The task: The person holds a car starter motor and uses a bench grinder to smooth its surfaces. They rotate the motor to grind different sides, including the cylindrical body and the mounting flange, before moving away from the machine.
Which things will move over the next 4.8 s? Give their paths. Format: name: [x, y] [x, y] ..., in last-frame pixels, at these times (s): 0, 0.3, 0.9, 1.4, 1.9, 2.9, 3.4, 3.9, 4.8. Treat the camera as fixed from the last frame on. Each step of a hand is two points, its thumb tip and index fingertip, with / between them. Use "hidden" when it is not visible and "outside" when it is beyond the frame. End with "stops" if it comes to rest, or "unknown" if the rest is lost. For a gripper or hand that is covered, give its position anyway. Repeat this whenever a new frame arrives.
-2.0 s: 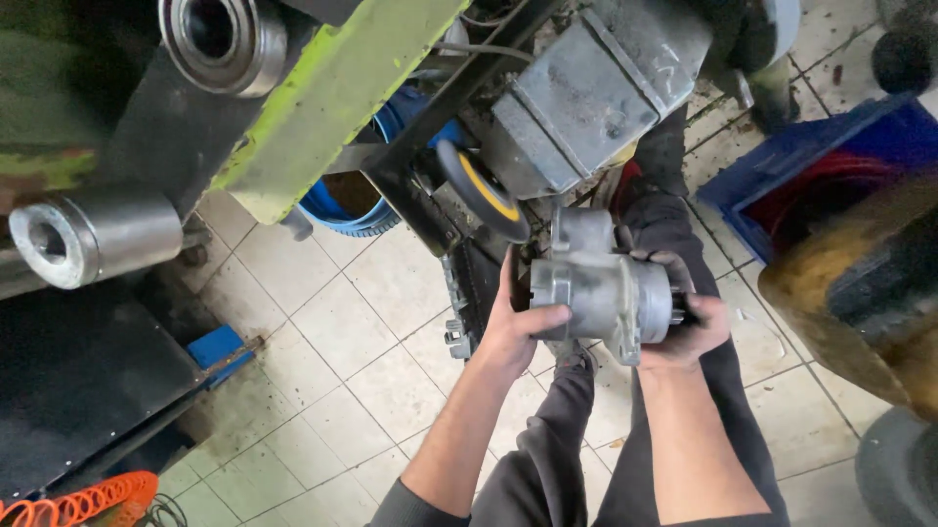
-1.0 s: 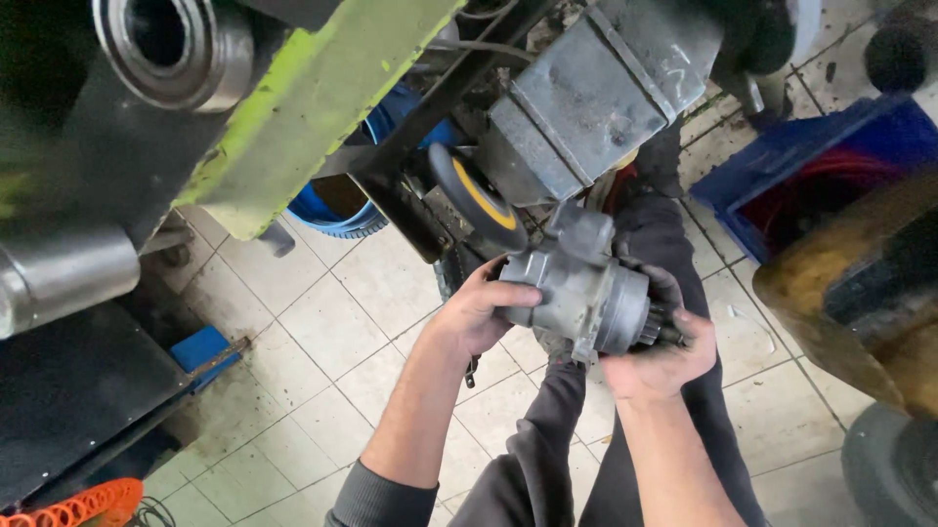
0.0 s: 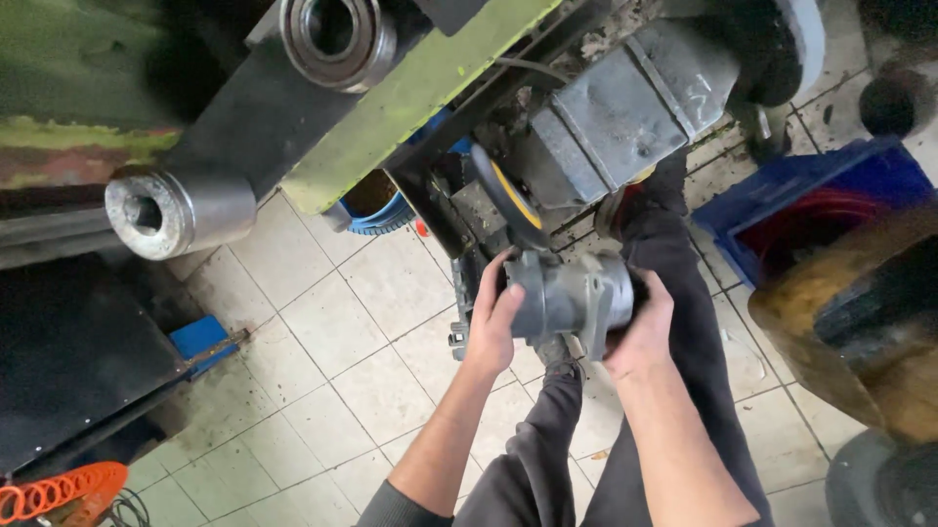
gray metal starter motor housing: [569, 299] [560, 285] [544, 277] [562, 273] [533, 275] stops
left hand: [522, 290]/[513, 253] [495, 265]/[508, 252] [473, 243]/[504, 246] [481, 227]/[518, 233] [472, 239]/[504, 239] [473, 234]/[515, 247] [478, 226]/[515, 237] [474, 231]/[524, 246] [475, 230]/[512, 234]
right hand: [635, 269]/[603, 257] [629, 248]/[594, 243] [615, 248]/[589, 248] [639, 247]/[601, 239] [607, 246]/[564, 244] [605, 245]/[564, 249] [608, 242]/[569, 261] [599, 229]/[594, 216] [611, 218]/[586, 224]

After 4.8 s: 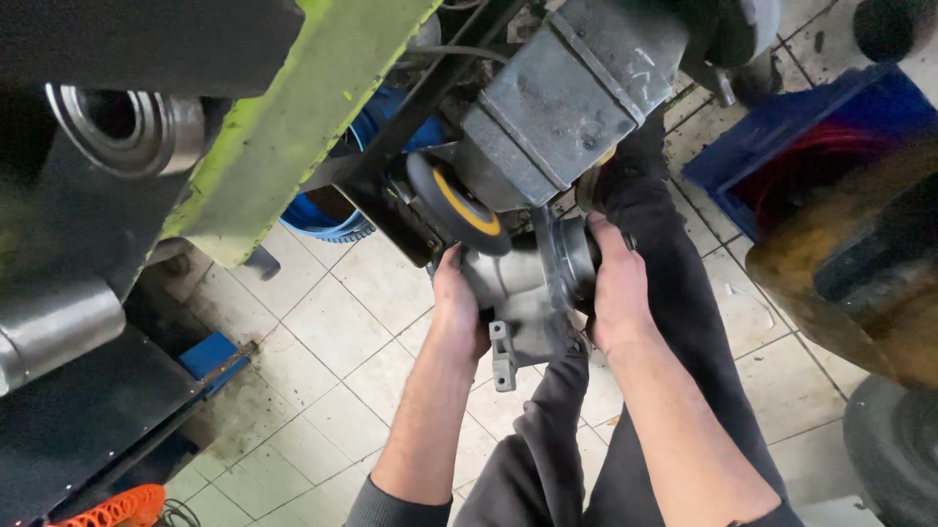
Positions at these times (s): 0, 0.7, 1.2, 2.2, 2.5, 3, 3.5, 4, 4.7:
gray metal starter motor housing: [526, 288] [534, 273] [538, 275] [531, 273] [528, 272] [542, 284] [535, 303] [524, 307] [511, 331]
left hand: [459, 244]/[501, 243] [458, 254]/[494, 257] [474, 273]/[479, 283] [469, 275]/[471, 279] [468, 273]/[473, 279] [471, 283]/[480, 282] [459, 294]/[477, 271] [462, 295]/[469, 270] [458, 315]/[501, 298]
right hand: [600, 217]/[575, 225] [592, 214]/[558, 221] [580, 229]/[554, 234] [565, 246]/[528, 265] [573, 238]/[528, 262] [593, 242]/[560, 246] [644, 252]/[582, 243] [672, 245]/[574, 251] [558, 238]/[532, 238]

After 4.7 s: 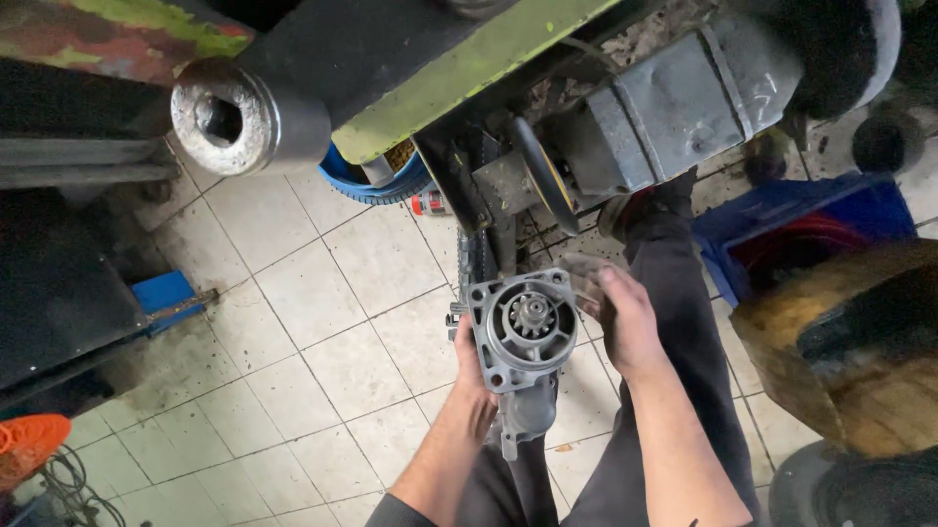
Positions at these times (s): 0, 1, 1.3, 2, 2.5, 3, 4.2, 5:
gray metal starter motor housing: [525, 340] [520, 301] [519, 301] [507, 312] [512, 338] [547, 316] [544, 340] [552, 323]
left hand: [475, 311]/[520, 305] [515, 274]/[535, 264] [509, 274]/[540, 251] [499, 297]/[538, 266] [487, 296]/[517, 262] [507, 267]/[520, 243] [507, 320]/[518, 273] [537, 324]/[511, 273]
right hand: [619, 268]/[583, 259] [522, 340]/[535, 276] [511, 324]/[542, 272] [501, 331]/[554, 288] [544, 362]/[534, 293] [605, 293]/[577, 284] [606, 325]/[558, 308] [629, 288]/[572, 281]

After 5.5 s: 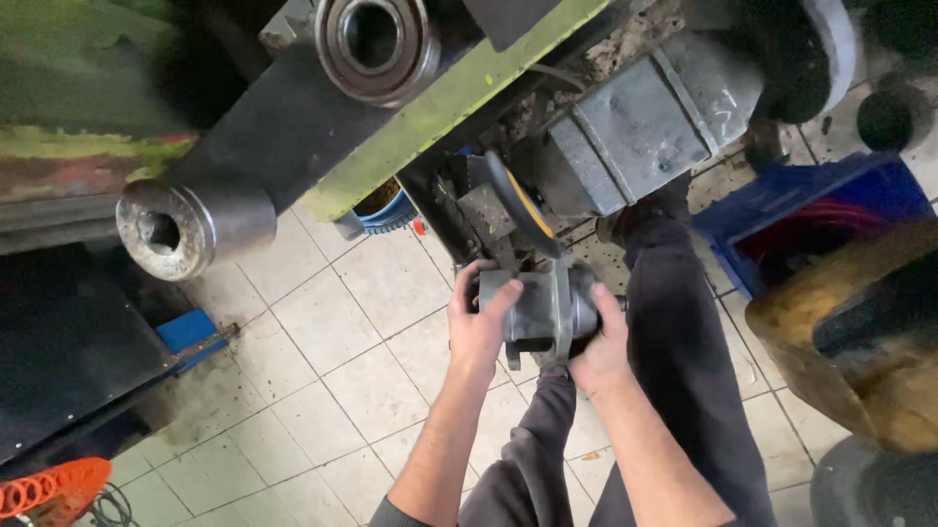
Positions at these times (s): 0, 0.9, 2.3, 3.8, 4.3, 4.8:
gray metal starter motor housing: [536, 310] [537, 309] [537, 300] [551, 319] [561, 330] [571, 359]
left hand: [520, 295]/[493, 268] [499, 269]/[487, 263] [502, 252]/[490, 246] [563, 344]/[542, 316] [591, 372]/[562, 340] [616, 438]/[605, 426]
right hand: [621, 291]/[577, 276] [589, 261]/[552, 266] [593, 252]/[544, 250] [598, 288]/[556, 286] [611, 285]/[580, 279] [616, 300]/[565, 288]

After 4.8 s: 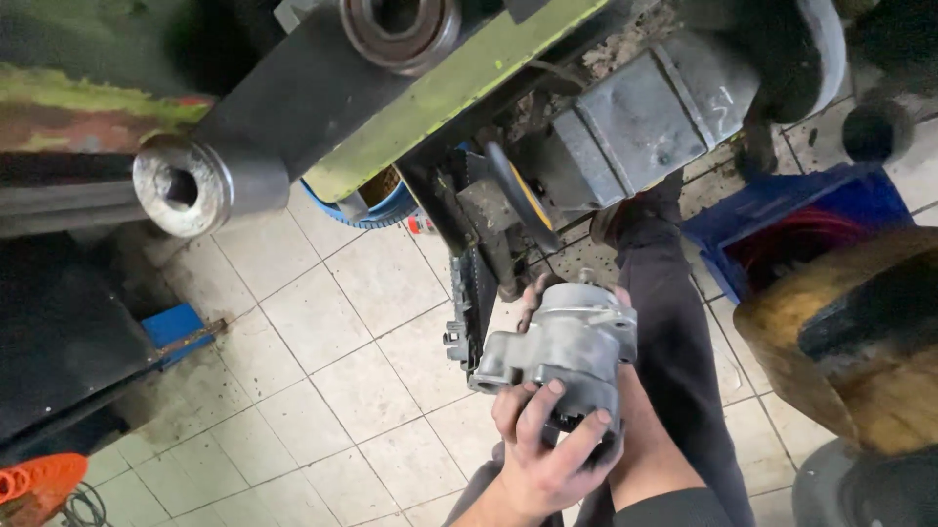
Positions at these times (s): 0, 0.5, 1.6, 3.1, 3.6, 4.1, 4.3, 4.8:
gray metal starter motor housing: [566, 348] [555, 324] [528, 317] [535, 311] [529, 308] [527, 309] [527, 304] [521, 310]
left hand: [609, 430]/[599, 416] [584, 386]/[528, 321] [509, 344]/[478, 300] [491, 310]/[498, 287] [479, 284]/[500, 284] [483, 275]/[516, 283] [479, 278]/[512, 274] [474, 275]/[511, 275]
right hand: [614, 289]/[561, 276] [605, 273]/[541, 270] [592, 264]/[556, 268] [612, 240]/[581, 245] [602, 242]/[582, 260] [582, 259]/[573, 260] [569, 256]/[567, 254] [594, 250]/[577, 262]

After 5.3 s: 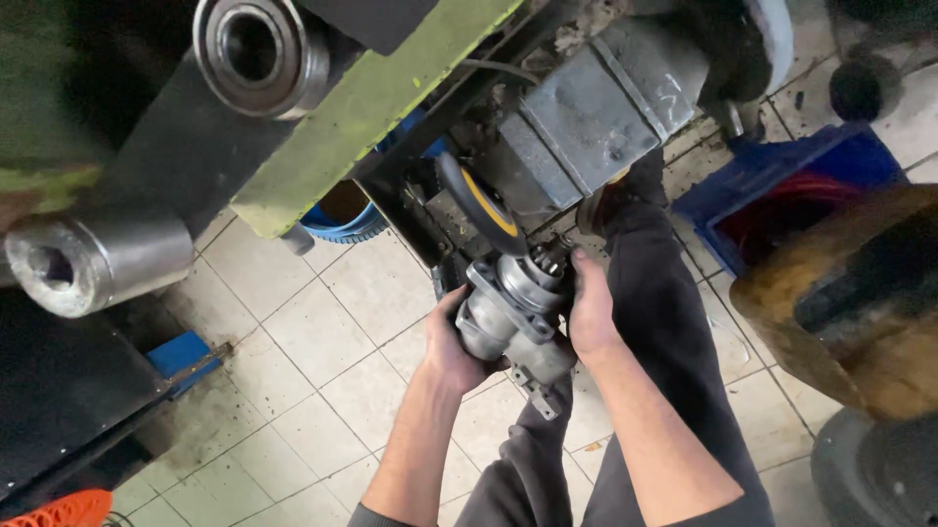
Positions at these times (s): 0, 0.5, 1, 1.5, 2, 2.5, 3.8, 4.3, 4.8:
left hand: [463, 286]/[506, 287] [465, 288]/[513, 288] [455, 288]/[500, 274] [456, 307]/[483, 289] [453, 318]/[456, 292] [451, 313]/[461, 287] [444, 309]/[474, 295] stops
right hand: [579, 252]/[546, 253] [555, 277]/[545, 242] [538, 265]/[538, 239] [511, 297]/[527, 253] [510, 295]/[524, 263] [546, 274]/[532, 255] [521, 269]/[523, 248] stops

